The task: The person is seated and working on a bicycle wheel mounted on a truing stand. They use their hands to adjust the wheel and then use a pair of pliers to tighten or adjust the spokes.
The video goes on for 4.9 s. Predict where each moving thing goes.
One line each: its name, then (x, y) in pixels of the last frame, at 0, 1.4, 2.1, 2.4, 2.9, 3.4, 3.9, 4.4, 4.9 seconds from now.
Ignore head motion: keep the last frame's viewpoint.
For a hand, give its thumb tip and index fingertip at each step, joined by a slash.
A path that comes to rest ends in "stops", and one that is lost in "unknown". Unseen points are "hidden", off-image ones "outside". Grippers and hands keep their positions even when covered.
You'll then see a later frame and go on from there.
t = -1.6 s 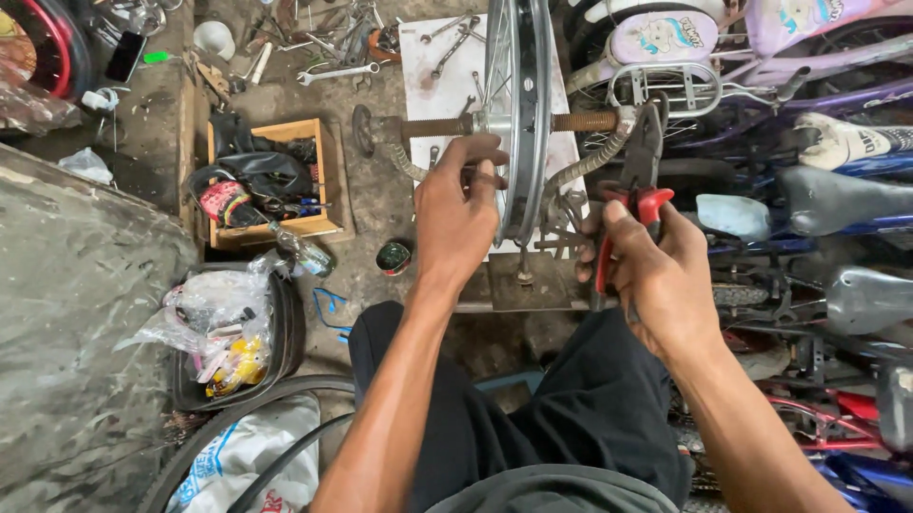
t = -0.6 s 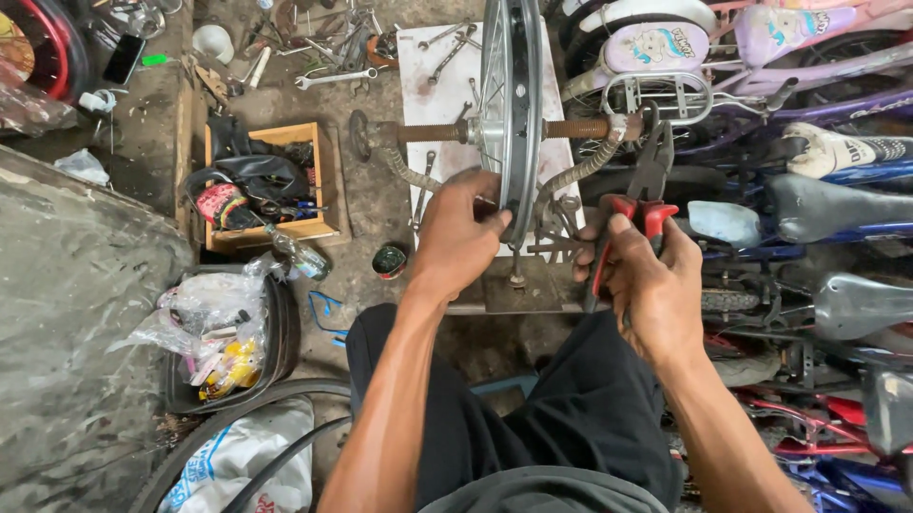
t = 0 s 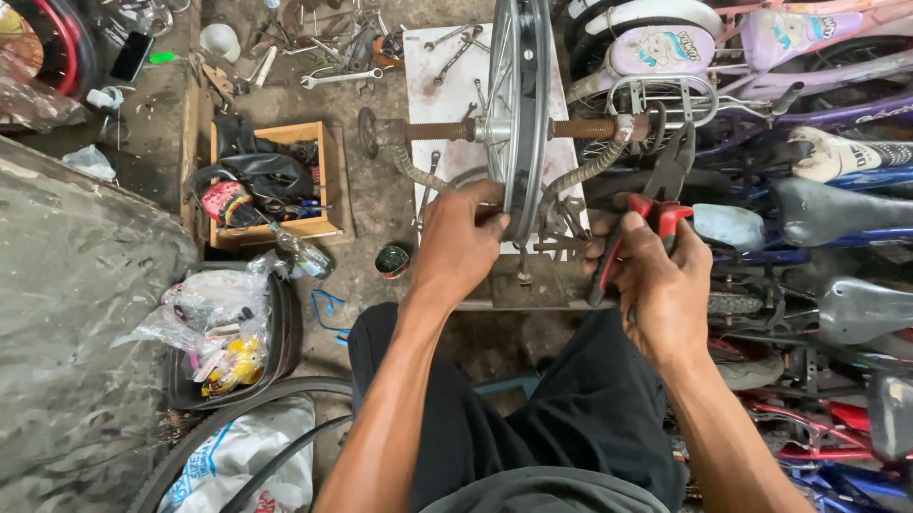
red-handled pliers: (658, 200) (380, 209) (403, 178) (382, 157) (409, 187) (411, 179) (425, 174) (445, 149) (444, 166)
left hand: (507, 218)/(510, 195) (393, 246)/(382, 219) (407, 232)/(419, 215) (402, 236)/(420, 196) (423, 254)/(438, 229) (382, 241)/(395, 200) (396, 228)/(407, 192) (404, 190)/(407, 167) (414, 191)/(387, 140)
right hand: (634, 219)/(621, 202) (522, 208)/(527, 155) (504, 220)/(521, 218) (505, 217)/(523, 217) (506, 214)/(520, 216) (502, 216)/(521, 216) (503, 217)/(520, 219) (502, 219)/(522, 222) (512, 211)/(528, 230)

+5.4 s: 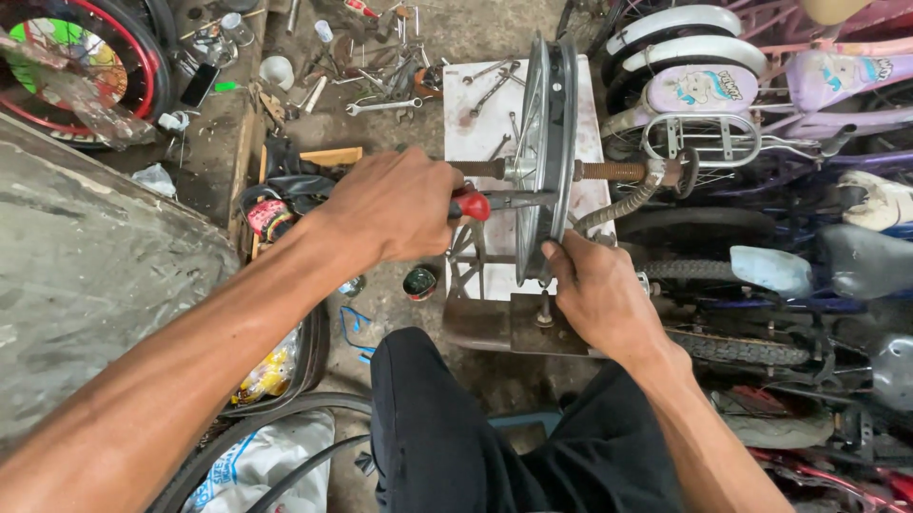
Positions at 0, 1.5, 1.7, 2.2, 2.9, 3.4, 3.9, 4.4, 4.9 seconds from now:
red-handled pliers: (479, 202) (617, 261) (655, 283) (672, 366) (662, 376) (664, 378) stops
left hand: (424, 222)/(435, 216) (609, 296)/(601, 293) (608, 312)/(607, 287) (541, 235)/(540, 198) (548, 227)/(539, 217) (551, 208)/(544, 183) (537, 283)/(530, 263) (548, 208)/(540, 192) (543, 251)/(537, 232)
right hand: (551, 247)/(565, 265) (652, 240)/(601, 234) (685, 247)/(633, 248) (640, 345)/(643, 322) (628, 358)/(634, 331) (630, 362)/(643, 343) (624, 364)/(638, 348) stops

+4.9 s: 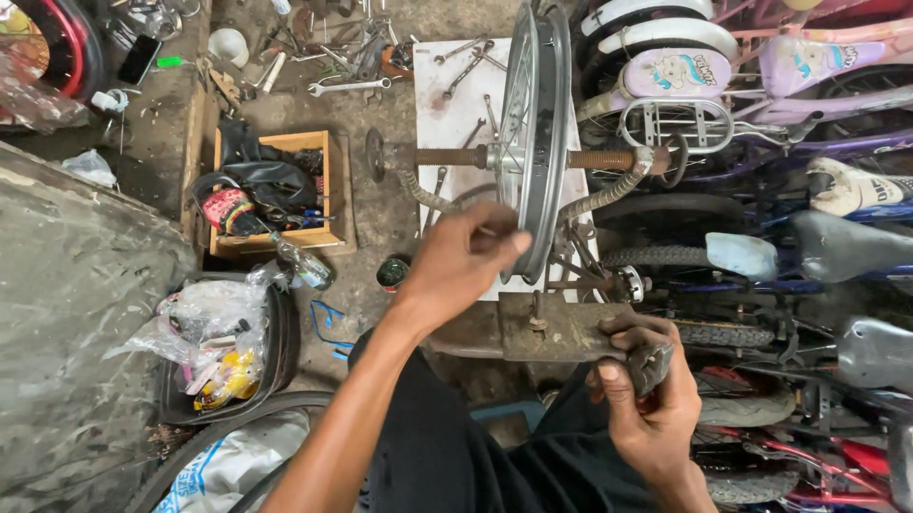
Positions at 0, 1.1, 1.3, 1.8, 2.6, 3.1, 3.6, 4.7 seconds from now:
red-handled pliers: (642, 376) (641, 376) (641, 377) (641, 376) (640, 377) (641, 378) (671, 371) (643, 289)
left hand: (527, 245)/(519, 225) (529, 219)/(522, 205) (502, 154)/(510, 129) (526, 247)/(517, 227) (496, 159)/(502, 127) (523, 255)/(508, 255) (526, 234)/(516, 219) (548, 254)/(520, 219)
right hand: (606, 360)/(619, 339) (606, 358)/(620, 337) (605, 359)/(618, 338) (603, 359)/(618, 338) (603, 361)/(617, 339) (602, 359)/(617, 338) (640, 363)/(640, 324) (618, 313)/(623, 285)

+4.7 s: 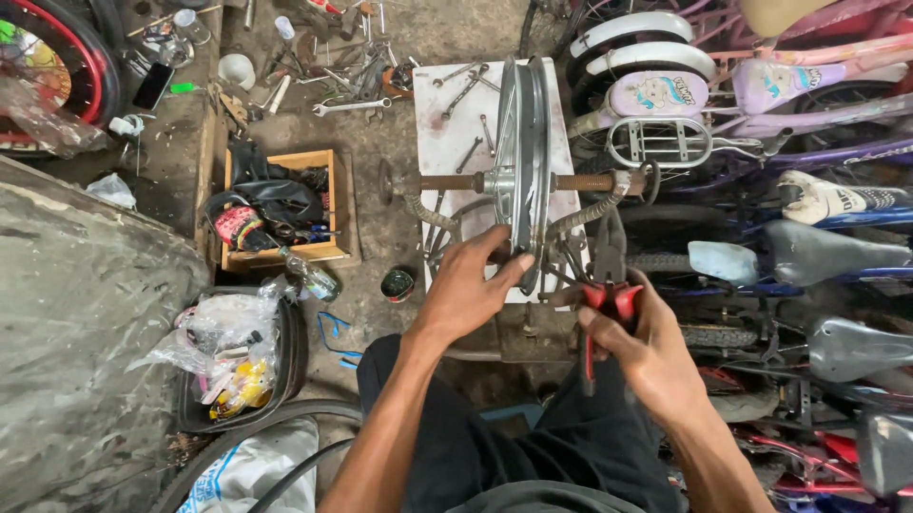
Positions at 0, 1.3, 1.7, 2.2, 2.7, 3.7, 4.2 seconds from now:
red-handled pliers: (609, 288) (612, 282) (609, 283) (606, 285) (596, 286) (576, 280) (570, 284)
left hand: (529, 261)/(506, 231) (499, 247)/(511, 232) (524, 248)/(517, 224) (520, 283)/(518, 272) (515, 293)/(513, 266) (531, 278)/(523, 259) (524, 287)/(527, 267)
right hand: (588, 308)/(593, 285) (592, 299)/(596, 303) (587, 300)/(596, 318) (589, 301)/(592, 313) (596, 309)/(584, 299) (587, 293)/(554, 287) (589, 284)/(552, 296)

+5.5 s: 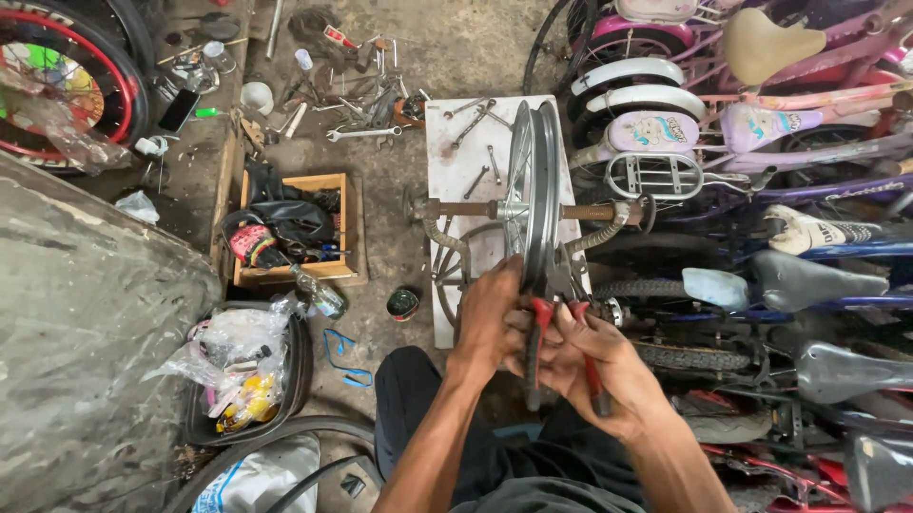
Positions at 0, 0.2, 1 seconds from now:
red-handled pliers: (558, 302) (597, 311) (588, 323)
left hand: (517, 267)/(532, 287) (519, 296)/(520, 275) (534, 262)/(526, 252)
right hand: (567, 299)/(533, 302) (601, 318)/(564, 313) (592, 337)/(563, 328)

